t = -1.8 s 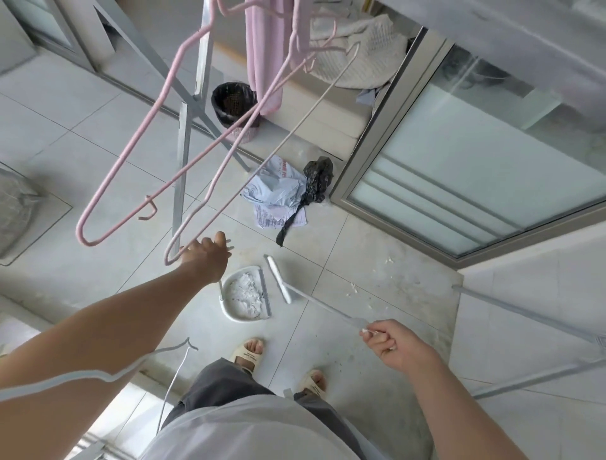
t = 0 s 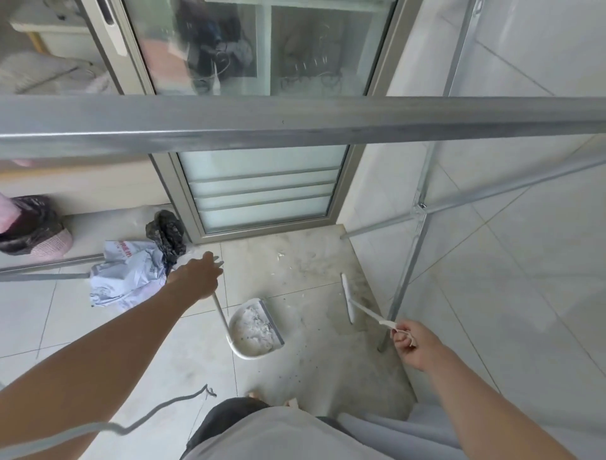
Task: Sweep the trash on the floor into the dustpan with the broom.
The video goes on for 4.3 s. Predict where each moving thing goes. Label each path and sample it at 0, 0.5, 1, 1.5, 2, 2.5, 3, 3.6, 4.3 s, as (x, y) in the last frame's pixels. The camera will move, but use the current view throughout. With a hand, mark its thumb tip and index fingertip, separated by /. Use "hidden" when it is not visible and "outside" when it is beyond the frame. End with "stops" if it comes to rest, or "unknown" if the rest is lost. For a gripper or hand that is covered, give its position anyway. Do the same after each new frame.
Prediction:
white long-handled dustpan: (254, 329) (283, 315) (329, 304) (299, 317) (250, 324) (229, 327) (217, 335) (213, 337) (204, 341)
white broom: (350, 300) (377, 299) (405, 294) (371, 292) (306, 297) (301, 271) (263, 303) (260, 312) (241, 326)
left hand: (217, 266)/(206, 262) (278, 252)/(270, 247) (303, 255)/(290, 252) (246, 275)/(232, 275) (217, 288)/(205, 289) (199, 294)/(188, 292) (196, 302)/(186, 299) (196, 296)/(187, 292) (181, 314)/(184, 311)
right hand: (396, 329)/(393, 325) (413, 336)/(405, 333) (426, 320)/(418, 315) (368, 324)/(363, 321) (347, 328)/(340, 324) (335, 302)/(330, 301) (316, 316)/(312, 318) (305, 337)/(298, 339) (294, 352)/(292, 351)

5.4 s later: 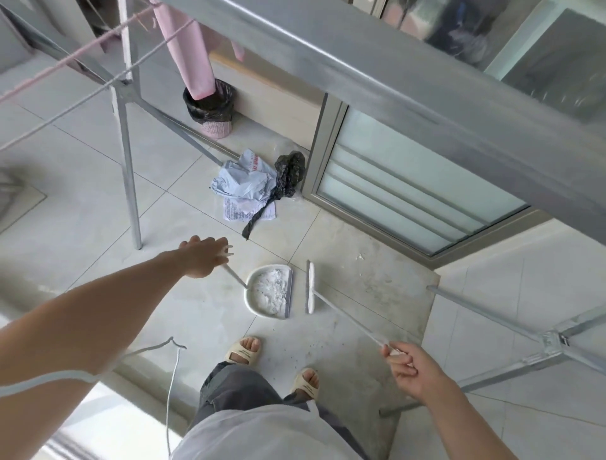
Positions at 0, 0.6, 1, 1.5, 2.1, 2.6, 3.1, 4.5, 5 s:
white long-handled dustpan: (269, 291) (258, 292) (258, 264) (253, 254) (245, 266) (243, 273) (254, 293) (234, 312) (231, 310)
white broom: (313, 289) (327, 303) (294, 299) (304, 301) (286, 310) (304, 292) (344, 278) (347, 251) (317, 266)
left hand: (225, 255)/(222, 254) (177, 285)/(172, 285) (156, 292)/(150, 294) (165, 278)/(169, 303) (157, 327)/(159, 340) (197, 268)/(184, 280) (243, 247)/(225, 237) (219, 258)/(210, 254) (219, 258)/(210, 254)
right hand: (389, 345)/(389, 344) (364, 345)/(366, 344) (346, 324)/(347, 319) (347, 322)/(348, 317) (338, 328)/(338, 323) (356, 324)/(356, 321) (390, 299)/(387, 294) (374, 266)/(371, 262) (388, 279)/(386, 276)

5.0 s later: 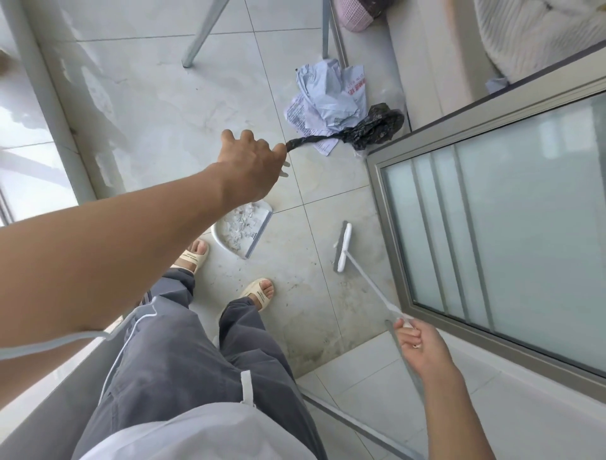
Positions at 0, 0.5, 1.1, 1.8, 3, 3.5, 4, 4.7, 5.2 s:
white long-handled dustpan: (241, 228) (242, 229) (245, 232) (250, 239) (252, 253) (249, 256) (245, 260) (268, 312) (279, 314)
white broom: (345, 248) (334, 248) (329, 265) (311, 257) (305, 250) (299, 256) (287, 279) (333, 442) (310, 449)
left hand: (273, 165)/(266, 151) (265, 168)/(259, 153) (252, 160)/(250, 146) (265, 185)/(266, 166) (252, 198)/(260, 181) (248, 200)/(255, 184) (257, 201)/(261, 171) (336, 280)/(319, 250) (345, 281)/(329, 253)
right hand: (399, 323)/(400, 319) (339, 311)/(334, 305) (340, 347)/(334, 340) (307, 343)/(299, 333) (335, 350)/(339, 348) (336, 362)/(340, 359) (285, 373)/(289, 380) outside outside

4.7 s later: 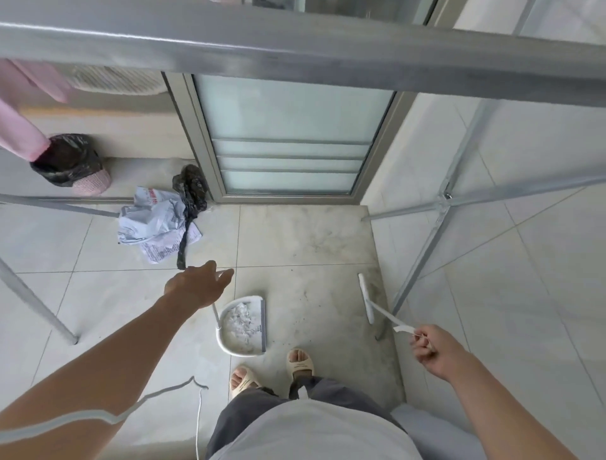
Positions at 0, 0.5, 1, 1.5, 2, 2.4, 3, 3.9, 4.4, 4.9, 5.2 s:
white long-handled dustpan: (241, 326) (255, 317) (253, 313) (237, 326) (173, 375) (85, 429) (57, 435) (62, 419) (51, 446) outside outside
white broom: (367, 301) (368, 321) (273, 300) (297, 277) (248, 294) (188, 328) (108, 327) (83, 341) (59, 368) (37, 382) outside
left hand: (229, 269)/(211, 274) (239, 261)/(224, 265) (236, 270)/(218, 275) (165, 306)/(149, 325) (22, 403)/(17, 435) outside outside outside outside outside outside
right hand: (415, 337)/(412, 330) (400, 350)/(397, 341) (345, 327)/(344, 324) (351, 302)/(345, 305) (298, 297)/(298, 289) (234, 329)/(228, 325) (178, 310)/(170, 313) (172, 301)/(168, 306) (164, 305)/(159, 303) (121, 331)/(113, 331) (73, 331)/(65, 340)

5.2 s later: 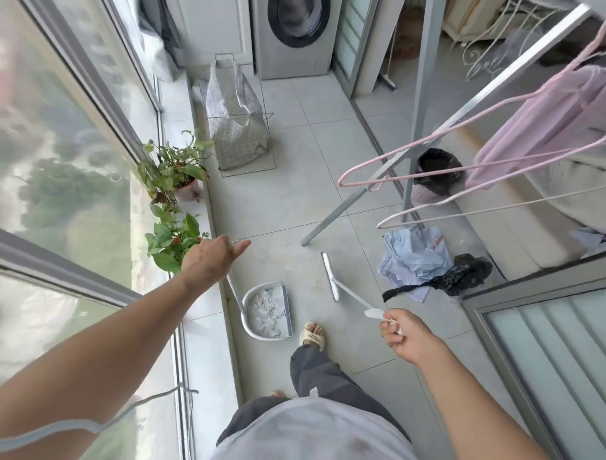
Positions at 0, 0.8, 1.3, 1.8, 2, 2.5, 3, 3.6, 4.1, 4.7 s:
white long-handled dustpan: (266, 311) (265, 209) (256, 203) (246, 195) (244, 191) (228, 160) (245, 134) (250, 117) (238, 111) (225, 82)
white broom: (331, 278) (335, 226) (305, 208) (268, 183) (277, 166) (274, 137) (294, 138) (290, 129) (267, 100) (287, 93)
left hand: (249, 242)/(222, 254) (263, 165)/(240, 171) (258, 156)/(240, 164) (249, 156)/(233, 162) (242, 146)/(225, 153) (234, 119)/(216, 130) (241, 90)/(221, 101) (257, 85)/(246, 93) (247, 84)/(238, 87) (236, 44)/(222, 57)
right hand: (384, 319)/(376, 317) (362, 253)/(356, 247) (319, 243)/(316, 238) (314, 219)/(309, 217) (298, 201)/(292, 197) (300, 163)/(296, 161) (310, 157)/(305, 153) (299, 154)/(296, 150) (300, 131)/(301, 130) (312, 104)/(314, 98)

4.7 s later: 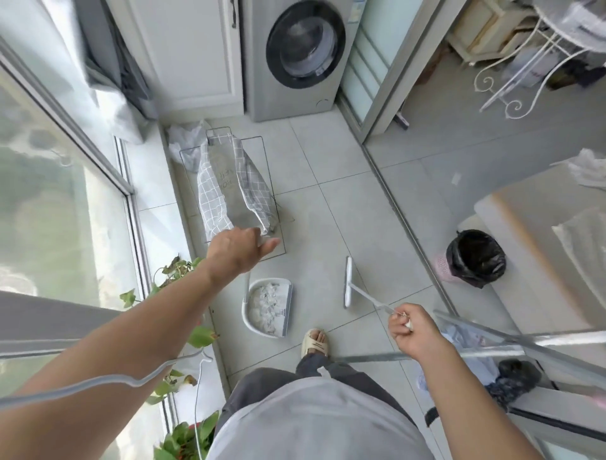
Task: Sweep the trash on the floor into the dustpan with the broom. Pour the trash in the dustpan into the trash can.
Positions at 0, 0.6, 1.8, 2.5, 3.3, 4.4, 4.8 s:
white long-handled dustpan: (267, 307) (365, 230) (447, 164) (513, 164) (586, 125) (562, 166) (546, 185)
white broom: (349, 283) (389, 223) (469, 227) (483, 228) (485, 217) (506, 184) (518, 176)
left hand: (279, 238)/(252, 244) (363, 175)/(347, 169) (485, 136)/(478, 131) (564, 133)/(550, 124) outside (515, 100)/(520, 94) (482, 109)/(482, 113)
right hand: (395, 315)/(401, 312) (430, 231)/(429, 226) (478, 255)/(486, 253) (492, 255)/(502, 256) (493, 240)/(496, 241) (540, 209)/(551, 208) (564, 199)/(582, 196)

